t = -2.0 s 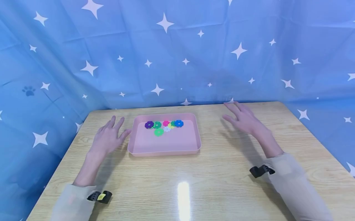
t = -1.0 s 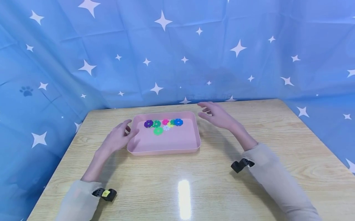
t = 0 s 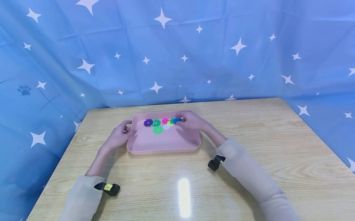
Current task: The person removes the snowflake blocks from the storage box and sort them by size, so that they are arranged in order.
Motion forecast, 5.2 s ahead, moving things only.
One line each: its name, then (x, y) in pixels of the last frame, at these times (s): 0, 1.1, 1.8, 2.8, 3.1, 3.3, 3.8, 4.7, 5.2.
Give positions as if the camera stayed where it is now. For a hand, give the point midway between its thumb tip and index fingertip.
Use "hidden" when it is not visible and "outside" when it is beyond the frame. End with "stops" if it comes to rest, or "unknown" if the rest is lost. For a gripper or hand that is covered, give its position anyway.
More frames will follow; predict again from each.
blue snowflake block: (177, 120) (175, 126) (179, 120) (203, 115) (205, 118) stops
right hand: (180, 120) (180, 125) (184, 117) (210, 113) (212, 117) (212, 118) (213, 119) (203, 110) (189, 114)

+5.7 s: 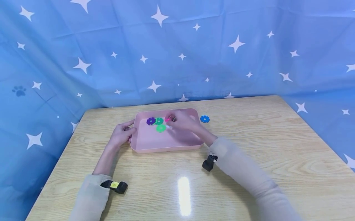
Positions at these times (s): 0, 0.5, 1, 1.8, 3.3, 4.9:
light green snowflake block: (161, 128) (161, 128) (160, 129) (169, 121) (211, 113) (213, 119)
right hand: (171, 122) (164, 126) (164, 129) (174, 118) (217, 111) (216, 108)

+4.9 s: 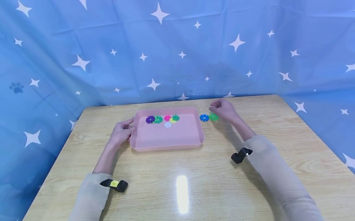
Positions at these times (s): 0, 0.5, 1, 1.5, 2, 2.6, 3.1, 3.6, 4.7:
purple snowflake block: (150, 119) (150, 119) (150, 119) (150, 119) (150, 121) (153, 123) (156, 121) (163, 114) (202, 107)
right hand: (216, 107) (199, 106) (180, 110) (162, 118) (153, 123) (156, 123) (160, 118) (168, 111) (208, 105)

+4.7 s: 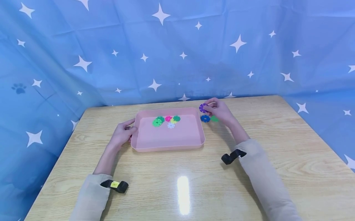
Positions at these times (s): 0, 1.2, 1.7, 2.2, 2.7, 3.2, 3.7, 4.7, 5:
purple snowflake block: (204, 108) (224, 117) stops
right hand: (209, 105) (230, 115) (228, 111) (211, 108) (189, 109) (169, 116) (161, 120) (161, 122) (166, 117)

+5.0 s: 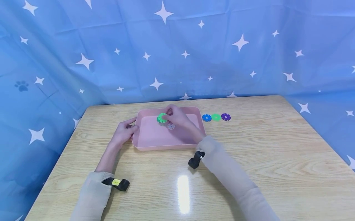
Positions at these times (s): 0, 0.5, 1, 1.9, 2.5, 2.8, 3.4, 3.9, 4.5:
light green snowflake block: (163, 117) (178, 113) (191, 109) (232, 111) (236, 116) stops
right hand: (167, 115) (183, 110) (197, 107) (239, 109) (243, 115) (242, 112) (228, 105) (206, 102) (175, 110)

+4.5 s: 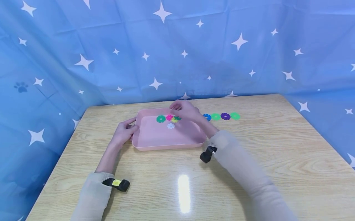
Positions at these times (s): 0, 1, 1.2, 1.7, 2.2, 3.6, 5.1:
dark green snowflake block: (161, 119) (160, 121) (160, 123) (164, 116) (182, 107) (242, 113) hidden
right hand: (175, 110) (163, 122) (163, 122) (167, 114) (185, 105) (247, 109) (224, 106)

